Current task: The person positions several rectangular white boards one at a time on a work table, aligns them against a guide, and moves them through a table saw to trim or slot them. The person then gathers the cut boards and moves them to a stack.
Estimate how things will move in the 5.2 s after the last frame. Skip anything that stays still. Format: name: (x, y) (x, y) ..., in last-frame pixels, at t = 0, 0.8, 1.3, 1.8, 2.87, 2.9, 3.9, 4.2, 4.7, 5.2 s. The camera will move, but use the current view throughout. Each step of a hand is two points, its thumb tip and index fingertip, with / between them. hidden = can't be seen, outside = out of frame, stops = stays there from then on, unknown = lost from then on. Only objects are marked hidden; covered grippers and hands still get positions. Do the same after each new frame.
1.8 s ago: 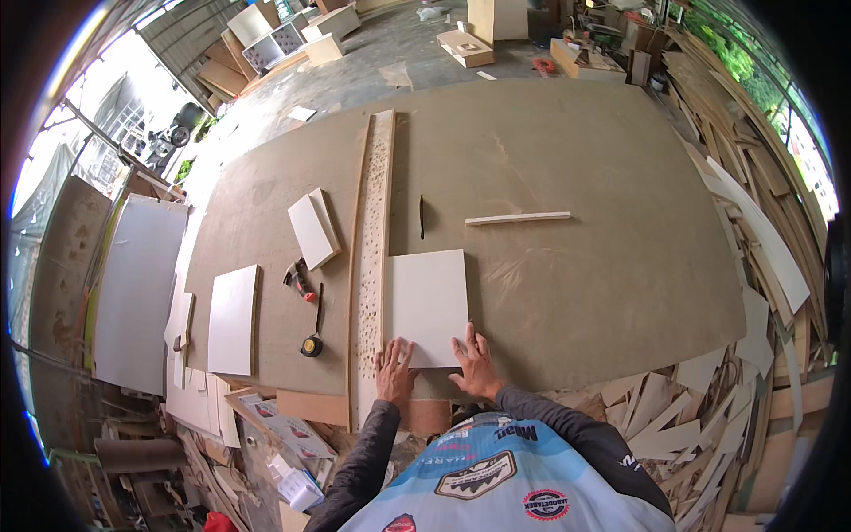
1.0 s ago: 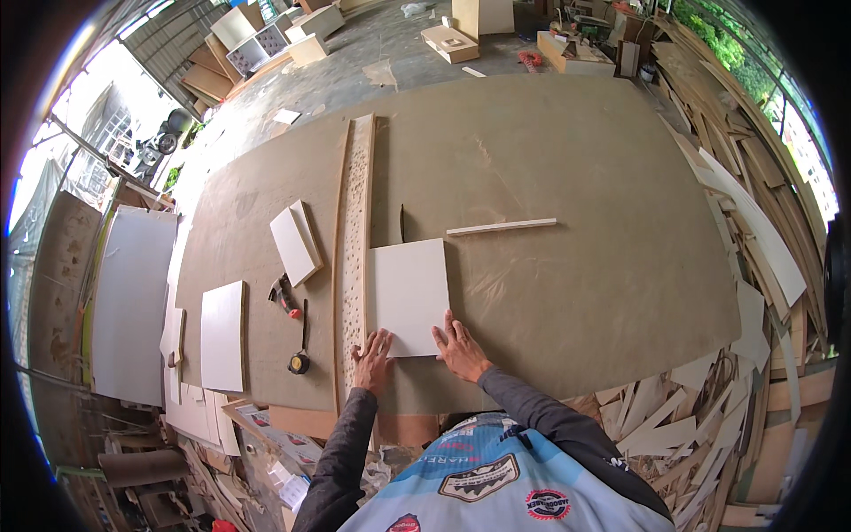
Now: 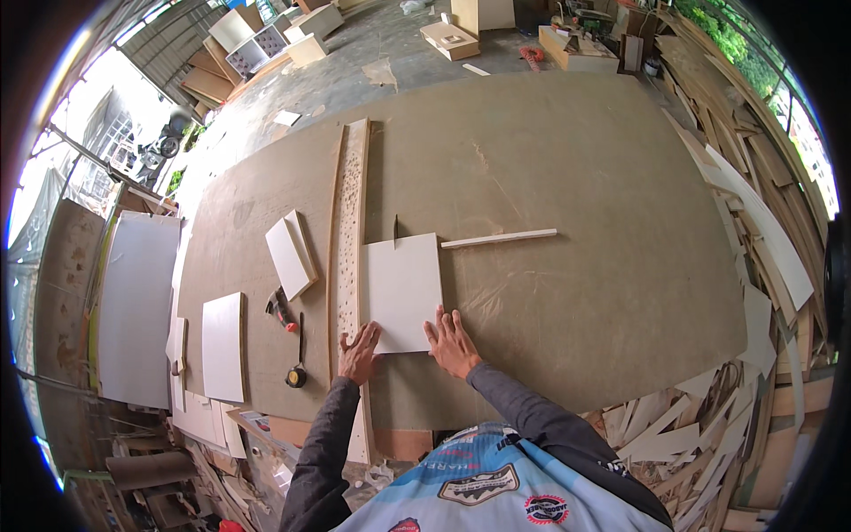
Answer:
white rectangular board: (403, 293) (402, 268) (403, 254) (403, 237) (412, 211) (413, 210) (494, 283) (495, 278) (467, 298) (397, 352)
narrow white cut board: hidden hidden hidden hidden hidden hidden (369, 162) (286, 187) (272, 286) (279, 287)
left hand: (379, 356)/(378, 328) (375, 331)/(376, 302) (375, 317)/(376, 287) (375, 298)/(376, 270) (377, 270)/(378, 241) (377, 269)/(378, 240) (371, 172)/(362, 179) (291, 218)/(286, 227) (297, 290)/(288, 285) (393, 387)/(378, 372)
right hand: (433, 348)/(428, 321) (430, 321)/(427, 292) (431, 305)/(426, 277) (428, 285)/(425, 257) (428, 254)/(424, 229) (428, 253)/(425, 228) (495, 347)/(523, 314) (481, 340)/(525, 301) (456, 363)/(486, 333) (401, 416)/(424, 370)

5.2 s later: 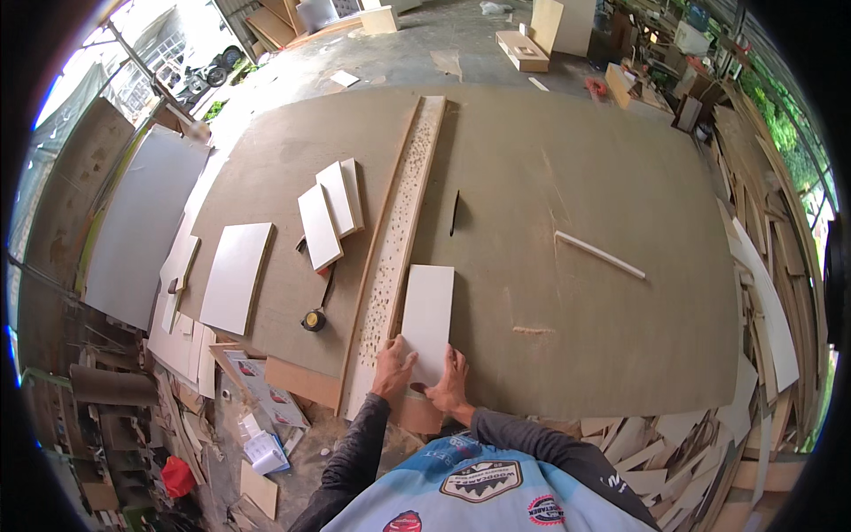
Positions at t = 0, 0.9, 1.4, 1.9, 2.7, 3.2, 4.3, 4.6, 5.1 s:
white rectangular board: (427, 321) (423, 297) (426, 279) (425, 271) (426, 258) (429, 248) (432, 228) (434, 220) (437, 204)
left hand: (415, 354)/(401, 337) (396, 358)/(415, 304) (399, 342)/(415, 284) (401, 333)/(416, 276) (402, 319)/(419, 261) (404, 307)/(419, 250) (408, 286)/(423, 232) (408, 273)/(423, 221) (414, 253)/(429, 203)
right hand: (413, 386)/(449, 344) (440, 355)/(443, 319) (485, 335)/(489, 305) (493, 312)/(494, 290) (501, 291)/(502, 274) stops

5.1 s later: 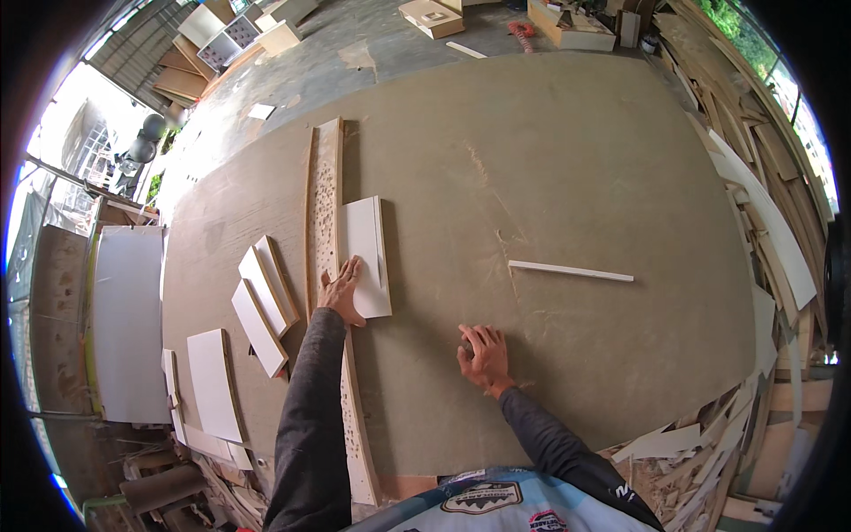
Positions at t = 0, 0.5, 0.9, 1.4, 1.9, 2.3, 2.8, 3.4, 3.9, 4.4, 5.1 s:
white rectangular board: (366, 257) (362, 244) (361, 229) (370, 171) (466, 197) (504, 272) (532, 341) (531, 344) (482, 416) (267, 387) (253, 336)
thin white wood strip: (572, 270) (572, 270) (572, 270) (572, 270) (572, 270) (628, 321) (595, 346) (659, 340) (727, 357) stops
thin white wood strip: hidden (387, 226) (387, 226) (387, 226) (518, 250) (553, 315) (596, 349) (655, 353) (719, 387) stops
left hand: (359, 322)/(356, 260) (358, 309)/(355, 247) (356, 292)/(354, 232) (363, 225)/(370, 173) (486, 270)/(492, 223) (528, 372)/(539, 329) (537, 414)/(529, 391) (565, 396)/(520, 367) (497, 473)/(457, 442) (312, 415)/(284, 407) (225, 392)/(209, 397)
right hand: (462, 349)/(462, 329) (461, 349)/(463, 329) (463, 350)/(464, 331) (458, 357)/(461, 337) (574, 294)/(586, 268) (620, 334)/(627, 334) (576, 376)/(596, 367) (653, 377)/(661, 367) (642, 378)/(660, 368) (490, 442)/(493, 424) (356, 454)/(356, 447)

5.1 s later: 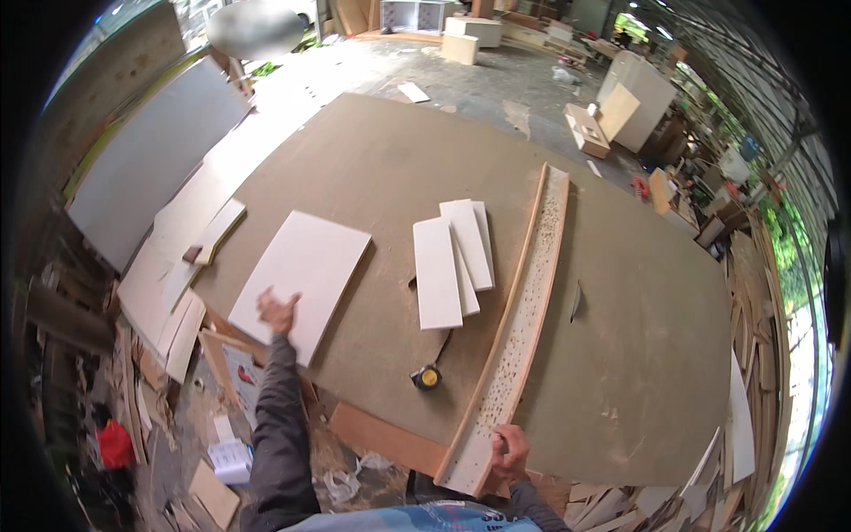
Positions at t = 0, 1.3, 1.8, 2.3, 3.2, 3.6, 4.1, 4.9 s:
large white rectangular board: (302, 283) (306, 326) (413, 391) (590, 467) (619, 455) (598, 443) (624, 432) (668, 485)
left hand: (298, 297)/(268, 287) (285, 380)/(278, 372) (349, 475)/(328, 450) (508, 438)/(523, 434) (546, 498)/(549, 499) (528, 480)/(527, 480) (502, 464)/(495, 457) (675, 430)/(692, 386)
right hand: (495, 437)/(497, 430) (378, 358)/(367, 363) (514, 374)/(497, 362) (620, 480)/(614, 469) (613, 487)/(615, 481) (591, 476)/(593, 468) (621, 473)/(623, 464) (696, 499)/(700, 484)

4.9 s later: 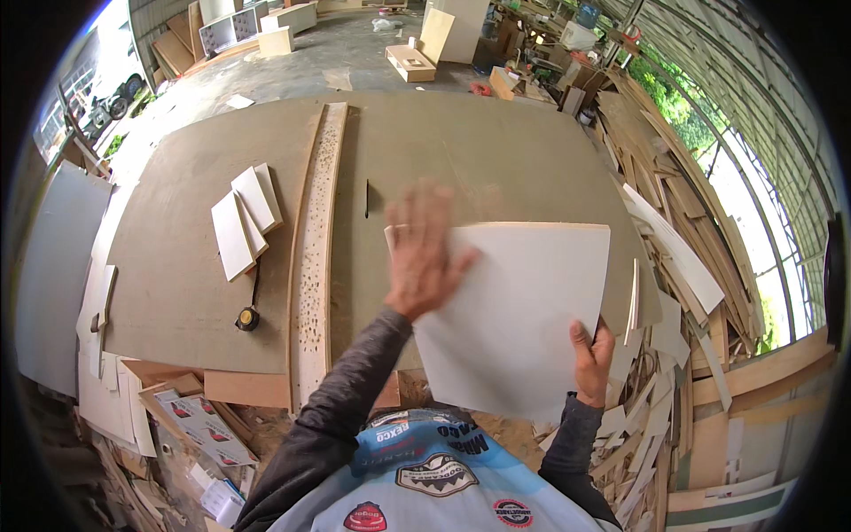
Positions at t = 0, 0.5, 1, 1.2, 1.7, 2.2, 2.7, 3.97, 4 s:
large white rectangular board: (505, 317) (467, 314) (421, 328) (409, 316) (410, 303) (409, 291) (407, 274) (399, 263) (399, 262)
left hand: (472, 250)/(443, 191) (369, 305)/(393, 305) (349, 365)/(363, 362) (340, 360)/(355, 355) (349, 357)/(363, 357) (362, 354)/(352, 337) (347, 336)/(347, 304) (338, 320)/(335, 287) (339, 320)/(335, 287)
right hand: (575, 321)/(578, 303) (535, 281)/(535, 271) (423, 360)/(425, 320) (437, 386)/(431, 345) (439, 358)/(429, 331) (430, 348)/(426, 319) (421, 331)/(419, 299) unknown

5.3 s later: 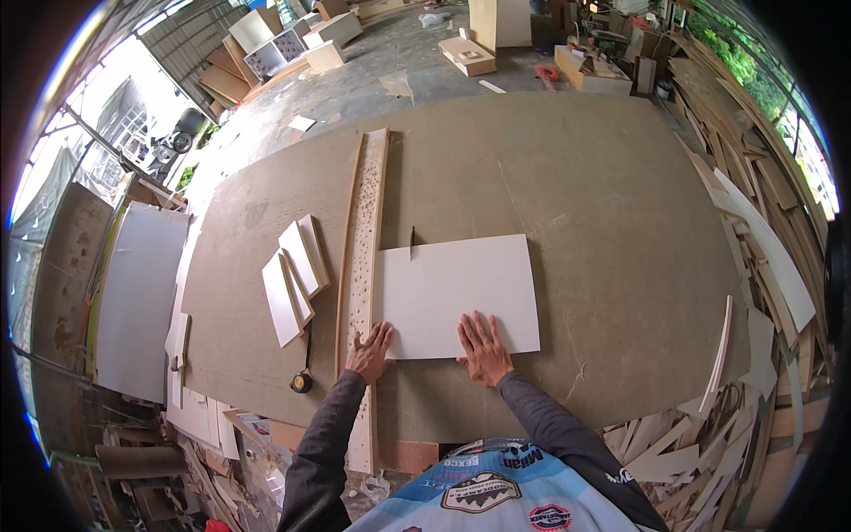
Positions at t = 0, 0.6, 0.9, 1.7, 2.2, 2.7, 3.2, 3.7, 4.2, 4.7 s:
large white rectangular board: (457, 298) (458, 285) (458, 278) (457, 259) (457, 247) (458, 239) (464, 226) (469, 214) (538, 265) (577, 338)
narrow white cut board: hidden hidden hidden hidden hidden hidden hidden (396, 223) (402, 188) (384, 185)
left hand: (391, 362)/(390, 329) (390, 350)/(389, 316) (391, 343)/(389, 308) unknown

